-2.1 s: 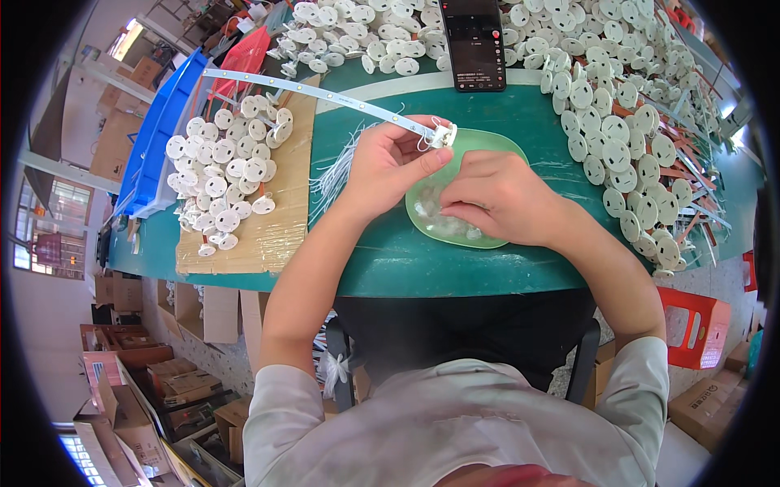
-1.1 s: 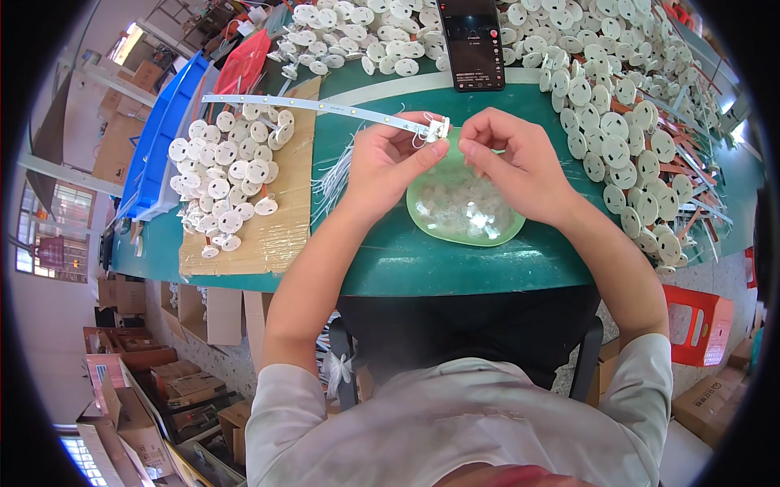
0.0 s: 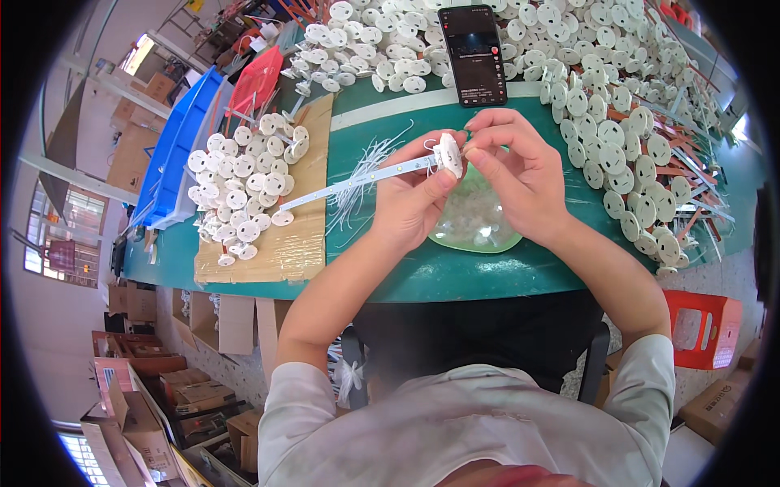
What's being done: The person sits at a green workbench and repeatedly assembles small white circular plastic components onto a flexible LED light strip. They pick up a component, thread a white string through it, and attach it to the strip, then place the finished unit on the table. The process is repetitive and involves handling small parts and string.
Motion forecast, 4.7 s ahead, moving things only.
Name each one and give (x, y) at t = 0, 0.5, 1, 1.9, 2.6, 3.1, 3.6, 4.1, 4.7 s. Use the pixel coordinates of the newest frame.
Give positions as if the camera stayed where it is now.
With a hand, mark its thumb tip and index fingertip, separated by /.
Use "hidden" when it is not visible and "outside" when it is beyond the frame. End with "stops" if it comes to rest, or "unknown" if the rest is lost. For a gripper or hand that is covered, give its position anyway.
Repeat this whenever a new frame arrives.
LED strip with white round base: (369, 178) (351, 170) (364, 170) (366, 171) (364, 171) (363, 174) (367, 175) (365, 173) (180, 134)
left hand: (447, 172)/(444, 128) (441, 161)/(441, 125) (444, 167)/(444, 123) (448, 167)/(449, 126) (458, 173)/(453, 130) (455, 171)/(452, 128) (461, 180)/(455, 137) (452, 179)/(449, 136) (254, 120)/(260, 119)
right hand: (472, 158)/(469, 148) (470, 170)/(470, 161) (476, 161)/(472, 156) (470, 162)/(464, 156) (477, 162)/(472, 154) (475, 162)/(471, 153) (477, 171)/(471, 159) (472, 171)/(467, 162) (486, 161)/(485, 157)

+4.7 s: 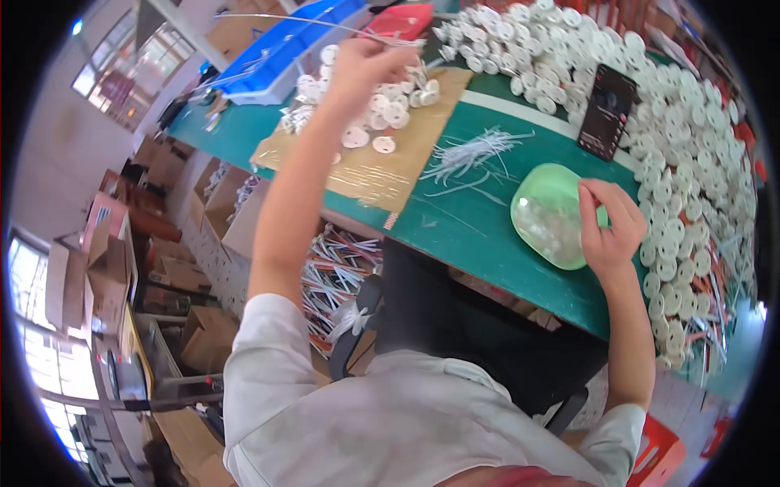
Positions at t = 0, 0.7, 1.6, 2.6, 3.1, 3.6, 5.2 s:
LED strip with white round base: (335, 26) (233, 83) hidden hidden hidden hidden hidden
left hand: (412, 54)/(412, 55) (283, 95)/(264, 101) (644, 263)/(621, 257) (551, 159)/(532, 167) (548, 170)/(529, 176) (550, 180)/(532, 183) (553, 189)/(581, 188)
right hand: (583, 191)/(586, 187) (560, 203)/(563, 200) (328, 372)/(311, 350) (725, 321)/(733, 317) (660, 435)/(692, 416) (702, 224)/(699, 203) (589, 185)/(584, 171)

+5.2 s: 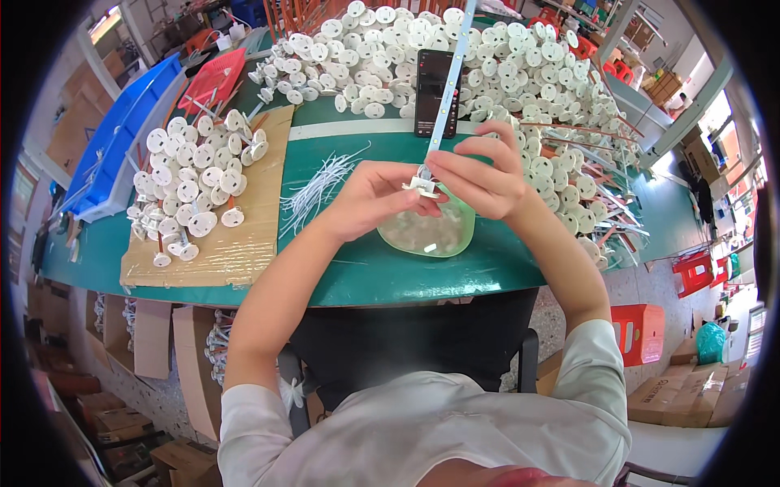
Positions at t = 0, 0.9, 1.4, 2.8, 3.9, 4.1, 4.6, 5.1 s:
LED strip with white round base: (446, 103) (399, 130) (385, 115) (289, 146) (312, 164) (312, 163) (340, 175) (336, 170)
left hand: (414, 193)/(440, 179) (417, 195)/(423, 166) (401, 170)/(411, 146) (399, 169)/(389, 134) (408, 178)/(399, 144) (407, 176)/(399, 142) (421, 203)/(413, 156) (415, 201)/(412, 160)
right hand: (448, 172)/(439, 163) (426, 184)/(433, 172) (422, 182)/(424, 163) (422, 226)/(410, 212) (425, 195)/(412, 192) (426, 190)/(416, 188) (430, 194)/(432, 184) (430, 202)/(425, 189)

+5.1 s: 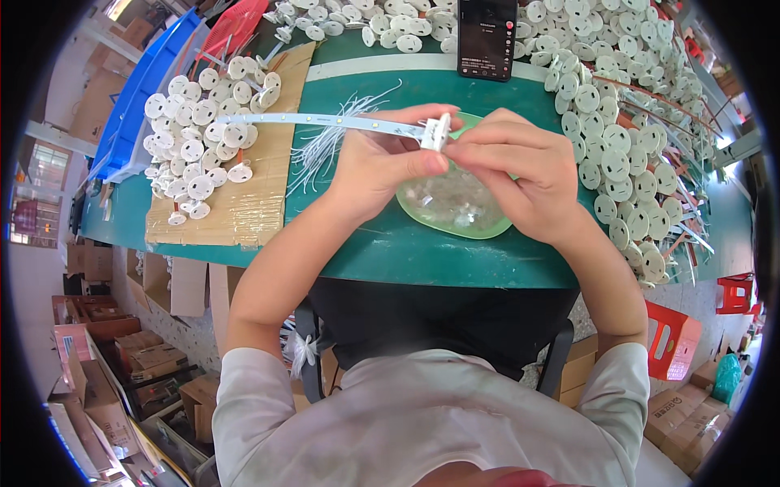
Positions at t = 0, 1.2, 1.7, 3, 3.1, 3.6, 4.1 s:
LED strip with white round base: (338, 121) (273, 89) (105, 153) hidden hidden hidden hidden
LED strip with white round base: hidden hidden hidden (620, 84) (621, 70) (483, 88) (418, 40)
left hand: (443, 164)/(447, 106) (418, 139)/(415, 78) (146, 88)/(151, 112) (406, 108)/(398, 109) (407, 112)/(402, 112) (480, 144)/(461, 116) (443, 118)/(473, 128)
right hand: (466, 166)/(456, 150) (475, 140)/(482, 128) (461, 150)/(466, 147) (647, 99)/(635, 88) (650, 84)/(636, 73) (553, 69)/(526, 41) (455, 140)/(449, 116)

